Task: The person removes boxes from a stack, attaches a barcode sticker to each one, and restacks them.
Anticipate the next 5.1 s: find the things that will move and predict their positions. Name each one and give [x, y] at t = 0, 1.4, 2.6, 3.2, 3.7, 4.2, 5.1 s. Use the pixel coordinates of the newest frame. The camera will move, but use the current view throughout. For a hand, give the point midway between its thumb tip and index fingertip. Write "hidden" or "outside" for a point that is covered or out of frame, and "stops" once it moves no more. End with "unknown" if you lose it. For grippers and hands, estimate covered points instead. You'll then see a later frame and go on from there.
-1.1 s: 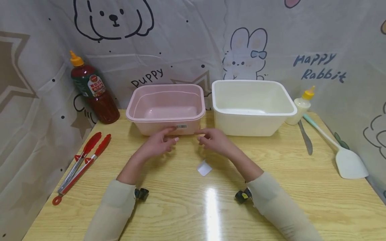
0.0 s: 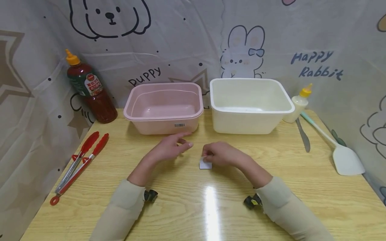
barcode sticker: [206, 163] [202, 128] [207, 138] [212, 132] [217, 126] [216, 125] [222, 125]
white sticker backing paper: [206, 163] [203, 128] [208, 139] [208, 140] [205, 148] [204, 153] [204, 153]
left hand: [192, 137] [204, 130] [205, 137] [203, 138] [201, 144] [203, 138] [217, 126]
right hand: [204, 158] [204, 133] [208, 133] [216, 127] [218, 124] [217, 124] [227, 124]

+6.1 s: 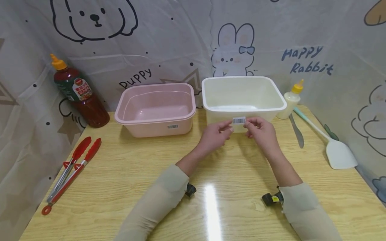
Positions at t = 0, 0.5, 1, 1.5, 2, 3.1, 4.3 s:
left hand: [231, 124] [235, 123] [237, 124] [238, 124] [238, 125] [241, 123] [240, 122]
right hand: [243, 122] [247, 121] [247, 120] [248, 119] [248, 119] [249, 119] [251, 117]

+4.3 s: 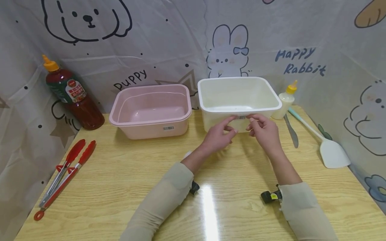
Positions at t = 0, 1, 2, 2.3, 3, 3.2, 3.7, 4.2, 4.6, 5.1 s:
left hand: [235, 123] [237, 126] [237, 123] [234, 124] [234, 122] [233, 124] [234, 122] [234, 125] [237, 123] [221, 126]
right hand: [246, 117] [242, 120] [243, 117] [244, 119] [246, 117] [244, 119] [243, 117] [243, 121] [242, 119] [262, 110]

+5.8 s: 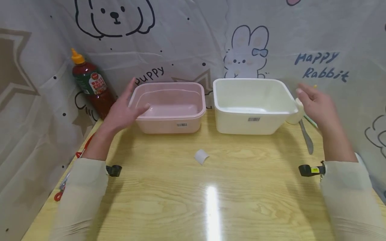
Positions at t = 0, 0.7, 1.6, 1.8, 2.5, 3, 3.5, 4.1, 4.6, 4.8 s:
white plastic box: [253, 106] [253, 106] [251, 107] [250, 107] [256, 102] [261, 86] [243, 77] [200, 76] [170, 77] [164, 80]
barcode sticker: [254, 119] [254, 119] [254, 119] [254, 119] [257, 114] [259, 96] [242, 86] [200, 84] [170, 87] [164, 89]
left hand: [145, 91] [132, 99] [140, 102] [141, 103] [140, 102] [141, 104] stops
right hand: [297, 86] [284, 92] [281, 94] [282, 95] [292, 90] [293, 78] [278, 70] [241, 63] [212, 64] [206, 65]

